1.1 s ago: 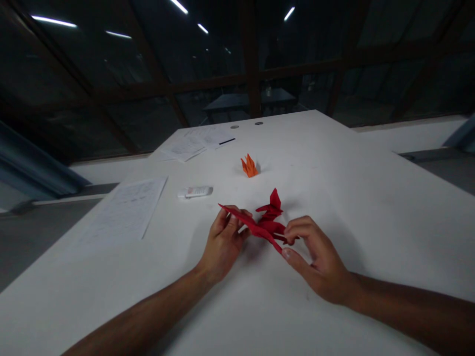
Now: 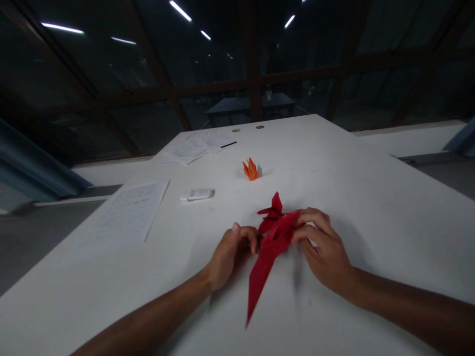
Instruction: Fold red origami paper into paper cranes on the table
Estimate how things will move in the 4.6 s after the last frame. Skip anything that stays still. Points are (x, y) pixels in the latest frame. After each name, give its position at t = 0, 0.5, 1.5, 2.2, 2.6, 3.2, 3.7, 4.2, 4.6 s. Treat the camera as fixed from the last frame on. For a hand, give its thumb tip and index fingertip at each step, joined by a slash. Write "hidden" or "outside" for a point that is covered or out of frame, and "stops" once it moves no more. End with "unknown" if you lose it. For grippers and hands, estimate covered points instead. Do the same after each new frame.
red origami paper: (273, 243) (277, 244) (279, 247) (258, 238) (264, 233) (277, 242) (272, 240) stops
left hand: (240, 224)/(254, 253) (274, 246)/(271, 236) (272, 248)/(271, 246) (251, 221)/(248, 230) (257, 225)/(255, 228) (284, 261)/(269, 214) (274, 242)/(268, 215) (266, 233)/(256, 202) (266, 233)/(257, 201)
right hand: (300, 232)/(293, 243) (291, 249)/(282, 250) (289, 250)/(281, 251) (291, 243)/(284, 243) (281, 243)/(278, 227) (281, 235)/(284, 234) (280, 242)/(277, 241) (278, 245)/(275, 232) (279, 242)/(275, 227)

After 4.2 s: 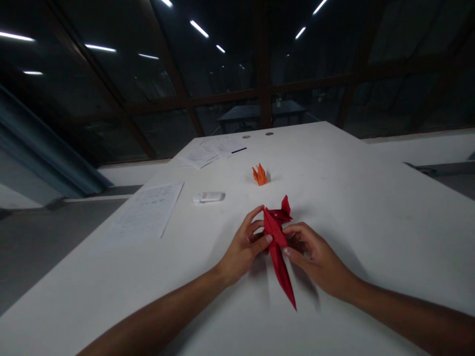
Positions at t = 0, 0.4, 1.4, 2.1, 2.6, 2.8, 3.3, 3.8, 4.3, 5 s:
red origami paper: (276, 244) (277, 244) (289, 247) (284, 246) (275, 241) (279, 244) (284, 251) (284, 246) (283, 247) (279, 249)
left hand: (275, 236)/(266, 207) (274, 237)/(266, 205) (274, 237)/(269, 235) (275, 238)/(270, 228) (269, 231)/(263, 220) (271, 229)/(264, 211) (275, 240)/(269, 211) (275, 240)/(270, 237) (283, 245)/(274, 228) (274, 236)/(282, 235)
right hand: (286, 249)/(283, 236) (287, 246)/(283, 231) (296, 233)/(293, 225) (295, 244)/(294, 248) (287, 250)/(292, 255) (286, 248)/(286, 240) (290, 241)/(292, 246) (289, 239)/(288, 227) (291, 238)/(289, 218) (288, 248)/(281, 247)

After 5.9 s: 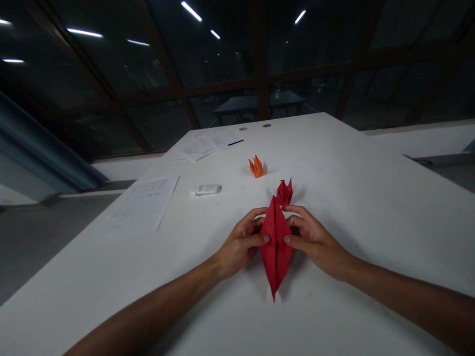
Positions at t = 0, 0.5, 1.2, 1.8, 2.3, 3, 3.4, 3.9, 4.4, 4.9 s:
red origami paper: (276, 242) (275, 243) (274, 232) (269, 227) (274, 233) (267, 227) (282, 225) (274, 224) (275, 232) (291, 240)
left hand: (272, 240)/(273, 212) (273, 239)/(270, 226) (269, 224)/(262, 216) (266, 221)/(260, 212) (276, 233)/(266, 214) (264, 217)/(264, 220) (256, 213)/(258, 208) (267, 226)/(258, 199) (272, 239)/(270, 210) (265, 222)/(260, 220)
right hand: (283, 239)/(281, 211) (282, 244)/(279, 230) (282, 231)/(283, 215) (282, 236)/(282, 207) (285, 227)/(281, 208) (282, 236)/(281, 216) (292, 224)/(289, 211) (291, 231)/(289, 216) (293, 233)/(292, 218) (292, 227)/(295, 213)

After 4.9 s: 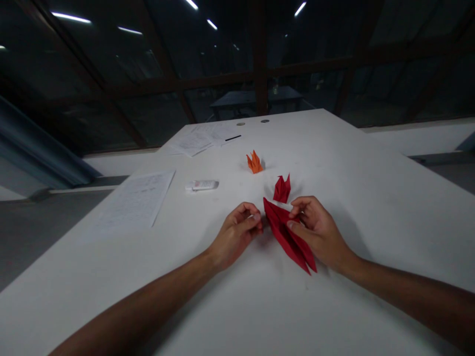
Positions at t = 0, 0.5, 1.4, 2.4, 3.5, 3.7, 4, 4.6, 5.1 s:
red origami paper: (288, 235) (277, 232) (274, 229) (277, 234) (274, 235) (273, 235) (270, 237) (274, 232) (276, 219)
left hand: (262, 217)/(257, 215) (270, 225)/(260, 202) (267, 218)/(257, 198) (271, 232)/(262, 199) (269, 227)/(261, 205) (268, 225)/(263, 209) (267, 223)/(268, 216) (266, 220)/(265, 217) (261, 217)/(260, 214)
right hand: (289, 223)/(293, 208) (287, 239)/(278, 215) (284, 223)/(280, 211) (282, 235)/(280, 204) (282, 232)/(276, 216) (283, 231)/(278, 218) (282, 232)/(277, 222) (284, 219)/(285, 211) (293, 206)/(293, 200)

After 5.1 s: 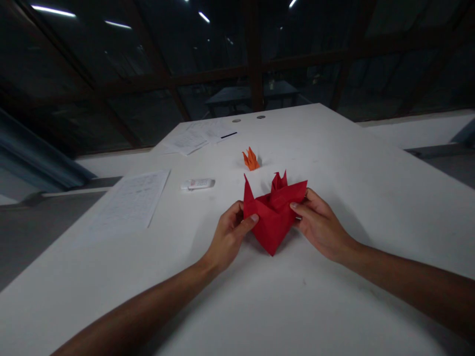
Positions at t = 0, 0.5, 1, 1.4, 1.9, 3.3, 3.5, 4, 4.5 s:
red origami paper: (272, 218) (278, 207) (272, 240) (267, 205) (266, 216) (276, 200) (272, 220) (242, 239) (251, 229)
left hand: (257, 215)/(256, 213) (249, 211)/(262, 206) (253, 211)/(255, 192) (240, 196)/(230, 184) (226, 184)/(222, 179) (226, 212)/(239, 210) (243, 215)/(236, 221) (221, 214)/(224, 215) (219, 220)/(225, 205)
right hand: (289, 204)/(290, 197) (296, 209)/(292, 197) (296, 212)/(288, 212) (294, 197)/(294, 194) (301, 189)/(301, 182) (299, 188)/(292, 193) (289, 205)/(284, 206) (279, 247)/(279, 243) (298, 212)/(276, 211)

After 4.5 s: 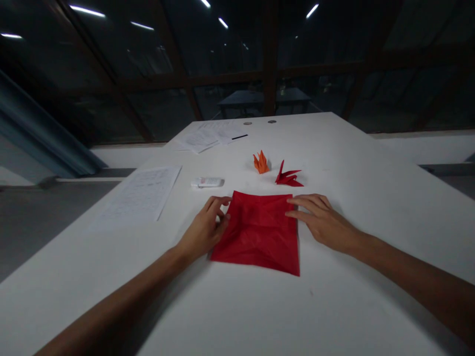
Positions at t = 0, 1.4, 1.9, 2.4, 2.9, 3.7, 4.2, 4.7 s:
red origami paper: (260, 230) (268, 217) (265, 220) (270, 231) (262, 232) (267, 235) (267, 232) (275, 225)
left hand: (230, 218)/(236, 204) (236, 227)/(251, 216) (244, 236)/(255, 229) (265, 275)/(272, 241) (259, 259)/(262, 247) (260, 262)/(264, 217) (257, 245)/(256, 209) (261, 263)/(266, 251)
right hand: (308, 218)/(286, 215) (298, 220)/(290, 199) (297, 235)/(280, 224) (300, 227)/(285, 230) (278, 259)/(270, 245) (278, 258)/(277, 241) (279, 255)/(281, 247) (293, 225)/(296, 225)

